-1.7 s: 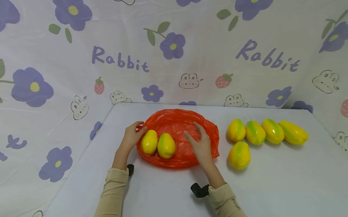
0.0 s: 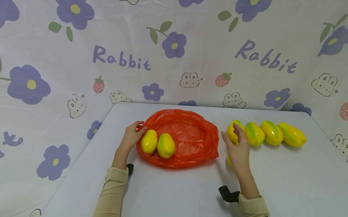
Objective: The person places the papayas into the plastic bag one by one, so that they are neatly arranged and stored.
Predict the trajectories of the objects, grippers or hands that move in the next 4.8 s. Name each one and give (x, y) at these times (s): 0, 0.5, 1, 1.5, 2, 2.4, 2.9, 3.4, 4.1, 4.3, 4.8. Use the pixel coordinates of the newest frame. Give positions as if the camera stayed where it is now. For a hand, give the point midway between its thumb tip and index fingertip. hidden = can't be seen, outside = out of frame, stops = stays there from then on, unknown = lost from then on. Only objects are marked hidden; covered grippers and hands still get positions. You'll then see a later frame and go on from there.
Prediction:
yellow-green papaya: (237, 157) (237, 157) (237, 157) (238, 156) (237, 156) (237, 155) (238, 151) (229, 143) (212, 138) (208, 137) (198, 137)
right hand: (227, 125) (238, 129) (240, 135) (237, 137) (237, 137) (238, 137) (238, 132) (229, 126) (212, 122) (207, 121) (198, 121)

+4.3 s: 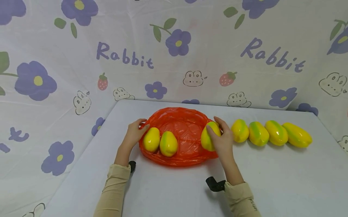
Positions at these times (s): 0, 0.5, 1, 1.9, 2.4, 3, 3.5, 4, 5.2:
yellow-green papaya: (211, 136) (201, 136) (192, 137) (186, 143) stops
right hand: (211, 121) (201, 120) (191, 122) (186, 127) (185, 129) (187, 127) (192, 124) (205, 120) (250, 116)

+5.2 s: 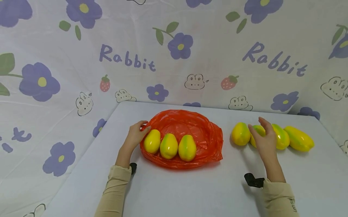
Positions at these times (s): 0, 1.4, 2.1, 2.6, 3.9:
right hand: (251, 120) (304, 129) (298, 132) (292, 132) (298, 133)

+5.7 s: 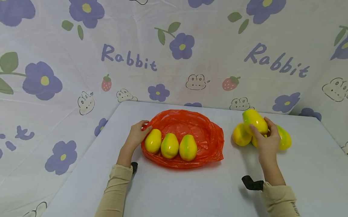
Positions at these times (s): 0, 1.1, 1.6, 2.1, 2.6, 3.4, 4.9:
yellow-green papaya: (255, 123) (227, 131) (217, 135) (214, 134) (209, 140) (206, 145) (206, 145)
right hand: (254, 119) (228, 127) (218, 131) (215, 131) (210, 136) (208, 140) (231, 128)

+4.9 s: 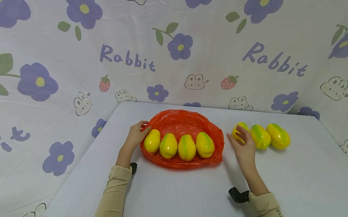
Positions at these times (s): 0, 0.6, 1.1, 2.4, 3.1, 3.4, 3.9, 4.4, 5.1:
yellow-green papaya: (278, 136) (278, 136) (278, 136) (278, 136) (278, 136) (278, 136) (280, 135) (282, 132) (273, 122)
right hand: (230, 128) (242, 123) (255, 119) (281, 125) (276, 127) (274, 127) (275, 127) (278, 124) (270, 114)

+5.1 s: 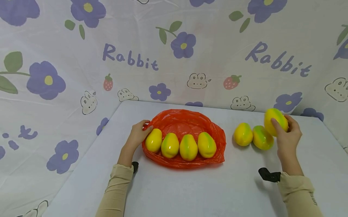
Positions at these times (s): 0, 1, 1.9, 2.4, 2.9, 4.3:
yellow-green papaya: (276, 123) (238, 115) (209, 114) (199, 116) (191, 119) (176, 123)
right hand: (273, 115) (238, 108) (210, 107) (201, 110) (193, 112) (179, 115)

